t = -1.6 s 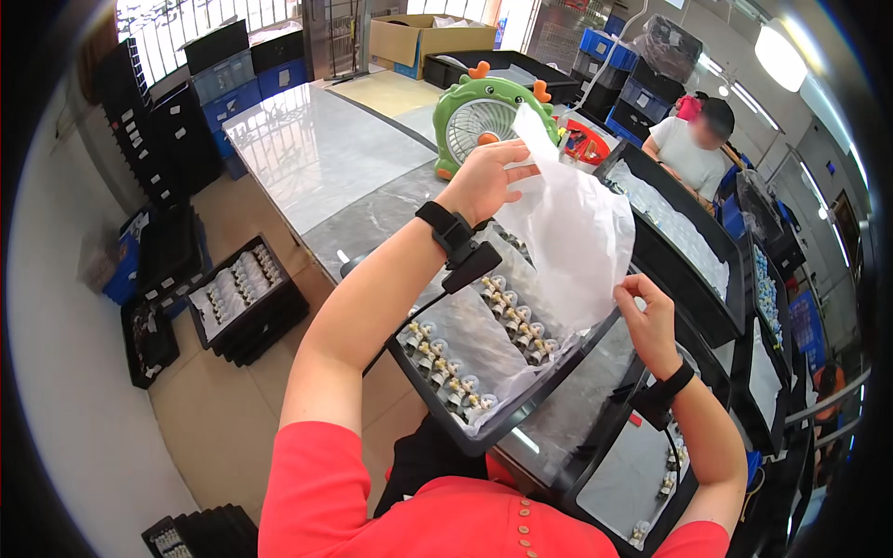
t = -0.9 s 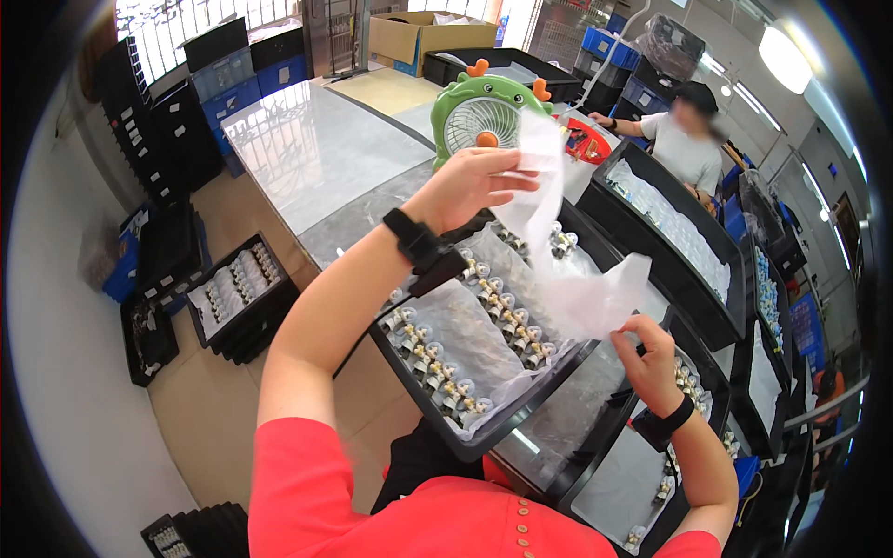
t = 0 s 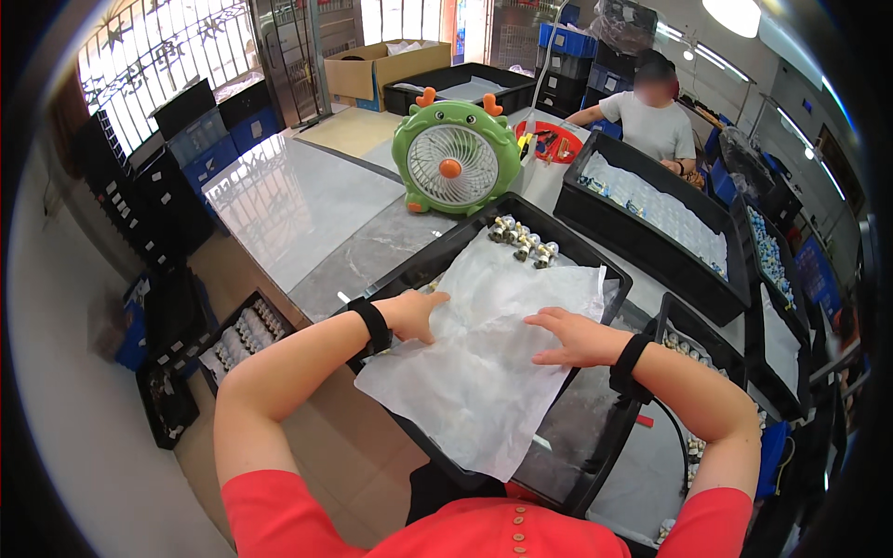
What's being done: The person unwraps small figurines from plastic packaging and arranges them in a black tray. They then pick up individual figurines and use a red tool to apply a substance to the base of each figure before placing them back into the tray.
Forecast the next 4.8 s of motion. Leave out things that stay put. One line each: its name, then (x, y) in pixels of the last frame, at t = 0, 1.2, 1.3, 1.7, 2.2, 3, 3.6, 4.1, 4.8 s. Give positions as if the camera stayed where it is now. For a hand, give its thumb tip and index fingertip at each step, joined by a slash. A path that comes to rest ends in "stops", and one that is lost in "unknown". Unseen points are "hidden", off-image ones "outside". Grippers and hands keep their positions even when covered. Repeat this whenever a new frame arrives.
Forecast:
small white and gold figurine: (501, 229) (501, 229) (501, 229) (498, 231) (498, 230) (486, 238) stops
small white and gold figurine: (518, 237) (518, 237) (518, 237) hidden hidden (497, 239) (500, 243) (497, 247) (497, 251)
left hand: (429, 343)/(446, 302) (497, 337)/(496, 287) (502, 332)/(502, 278) (505, 316)/(498, 270) (503, 318)/(492, 273) (503, 316)/(482, 270) stops
right hand: (536, 361)/(529, 318) (521, 265)/(529, 227) (512, 258)/(521, 220) (508, 251)/(511, 222) (498, 249)/(504, 223) (495, 257)/(490, 225) (490, 257)/(503, 230) (497, 269)/(498, 222) (497, 237)/(502, 223)

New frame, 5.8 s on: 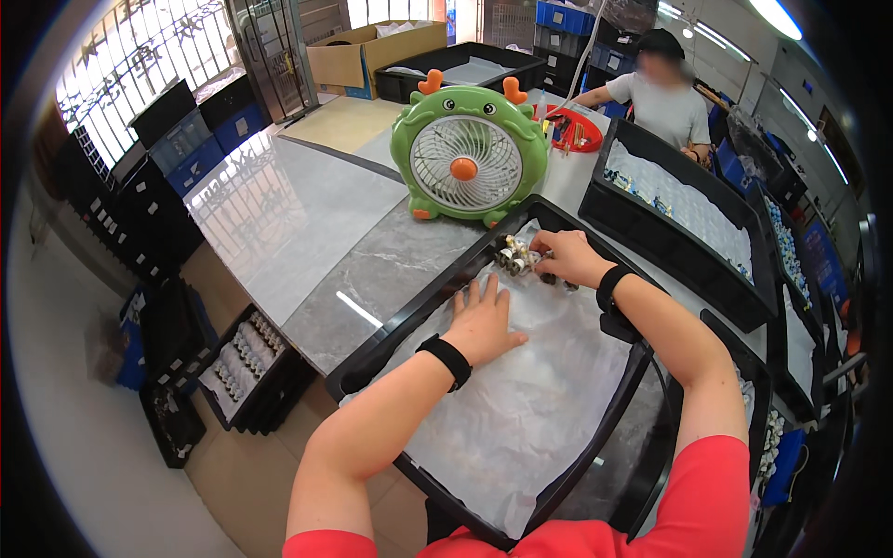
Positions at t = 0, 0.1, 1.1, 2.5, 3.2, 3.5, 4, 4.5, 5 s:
small white and gold figurine: (571, 285) (571, 285) hidden hidden (576, 273) (574, 272) (575, 267) (559, 285) (560, 285)
right hand: (539, 272)/(533, 249) (539, 271)/(534, 248) (536, 272)/(529, 253) (542, 298)/(550, 260) (574, 271)/(574, 246) (574, 290)/(573, 261) (573, 286)/(568, 246) (558, 308)/(555, 253) (567, 301)/(564, 265)

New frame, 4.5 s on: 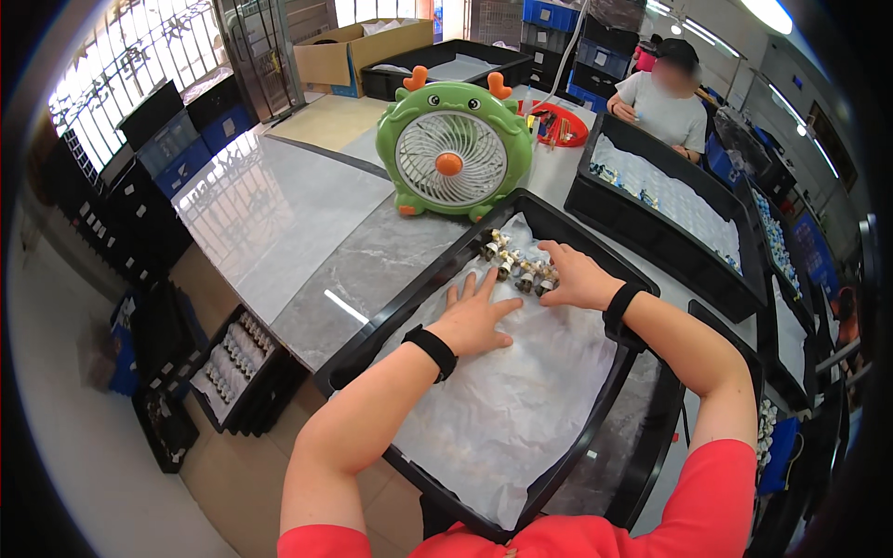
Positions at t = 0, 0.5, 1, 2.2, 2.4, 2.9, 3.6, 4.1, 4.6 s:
white tissue paper sheet: (497, 382) (497, 382) (497, 382) (497, 369) (498, 368) (500, 354) (484, 361) (488, 361) (498, 363)
left hand: (506, 344)/(518, 303) (504, 344)/(514, 301) (503, 341)/(511, 294) (396, 388)/(386, 386) (396, 364)/(386, 367) (402, 338)/(394, 345) (390, 340)/(388, 353) (391, 346)/(389, 356) (397, 385)/(392, 352)
right hand: (545, 301)/(541, 247) (554, 294)/(551, 258) (549, 368)/(530, 331) (502, 480)/(514, 471) (489, 489)/(506, 467) (566, 389)/(564, 383) (563, 345)/(556, 335) (566, 357)/(557, 351) (560, 423)/(551, 412)

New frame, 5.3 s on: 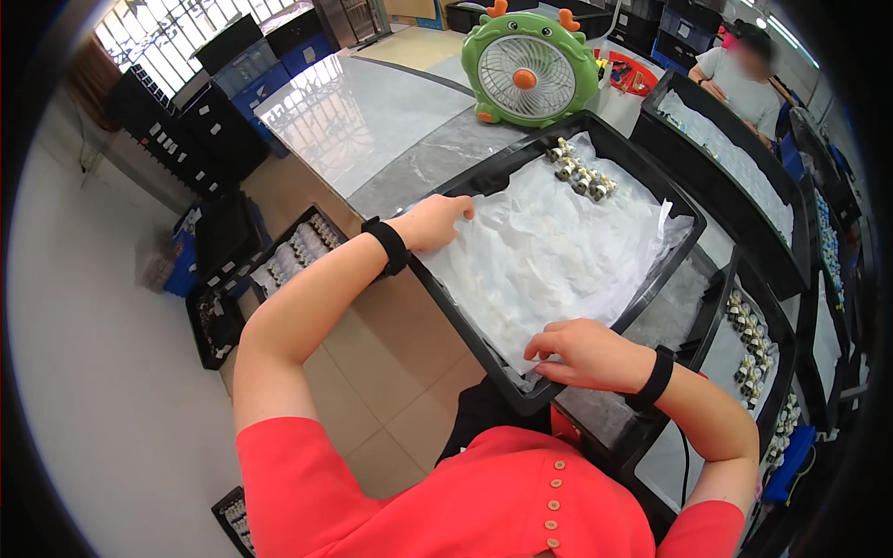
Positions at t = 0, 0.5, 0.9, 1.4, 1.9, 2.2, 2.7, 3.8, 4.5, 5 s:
small white and gold figurine: (585, 180) (585, 180) (585, 180) (585, 180) (585, 180) (585, 180) (587, 183) (526, 293) (518, 354) (521, 363)
small white and gold figurine: (601, 188) (601, 188) (601, 188) (601, 188) (601, 188) (601, 188) (600, 181) (558, 274) (541, 361) (536, 372)
left hand: (450, 234)/(466, 218) (458, 209)/(470, 207) (476, 235)/(476, 193) (458, 274)/(477, 204) (483, 297)/(510, 245) (463, 291)/(489, 234) (467, 290)/(490, 245) (471, 296)/(506, 252) (499, 352)/(507, 328) (525, 360)/(528, 345)
right hand: (548, 366)/(536, 357) (588, 294)/(576, 288) (610, 288)/(596, 279) (544, 367)/(539, 360) (528, 371)/(520, 353) (553, 340)/(542, 317) (590, 202)/(604, 167) (548, 291)/(547, 267) (534, 382)/(550, 344) (552, 374)/(549, 351)

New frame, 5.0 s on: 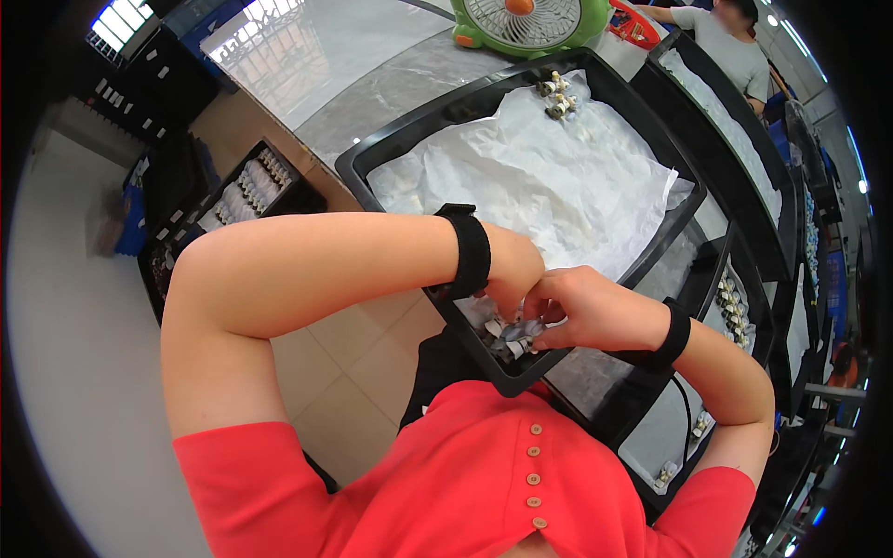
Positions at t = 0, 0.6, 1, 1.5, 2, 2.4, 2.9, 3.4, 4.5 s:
small white and gold figurine: (560, 106) (560, 106) (560, 106) (560, 106) (560, 106) (560, 106) hidden hidden (469, 267)
small white and gold figurine: (500, 329) (488, 309) (485, 306) stops
small white and gold figurine: (519, 343) (512, 335) (506, 325) (504, 339) (519, 335) (515, 325) stops
left hand: (504, 325)/(505, 305) (492, 296)/(476, 281) (479, 287)/(465, 275) (476, 286)/(473, 266) (473, 280)/(472, 254) (505, 196)/(504, 181) (562, 108)/(566, 89) (567, 110)/(568, 97) (485, 193)/(490, 185)
right hand: (537, 345)/(533, 316) (532, 331)/(545, 317) (525, 343)/(520, 313) (534, 337)/(515, 312) (536, 330)/(527, 322) (542, 279)/(549, 266) (558, 124)/(574, 102) (563, 123)/(581, 104) (475, 277)/(477, 248)

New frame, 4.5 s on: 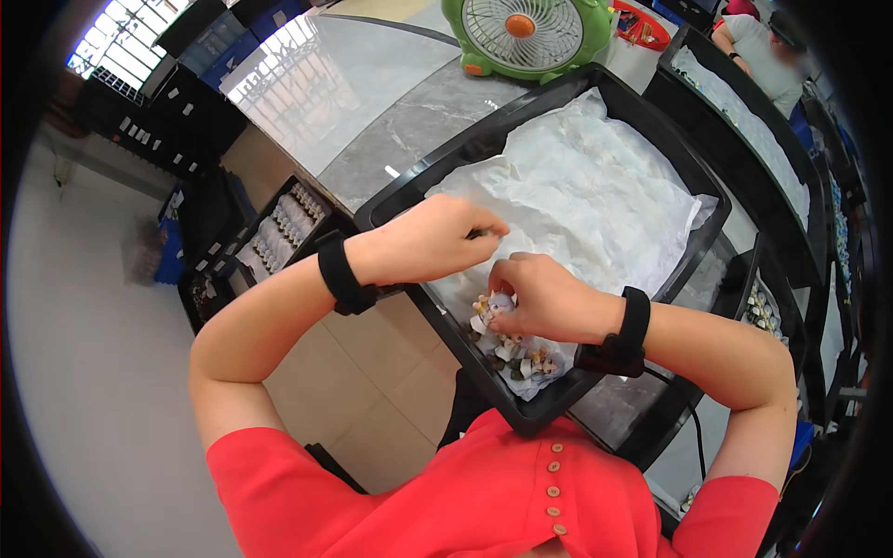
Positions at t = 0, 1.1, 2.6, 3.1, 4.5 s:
small white and gold figurine: hidden (463, 275) (460, 296) stops
left hand: (497, 242)/(504, 229) (458, 281)/(471, 251) (500, 248)/(508, 227) (537, 141)/(529, 111) (540, 127)/(542, 88)
right hand: (497, 319)/(499, 288) (499, 317)/(503, 292) (672, 386)/(668, 350) (713, 335)/(709, 309) (669, 227)/(671, 222)

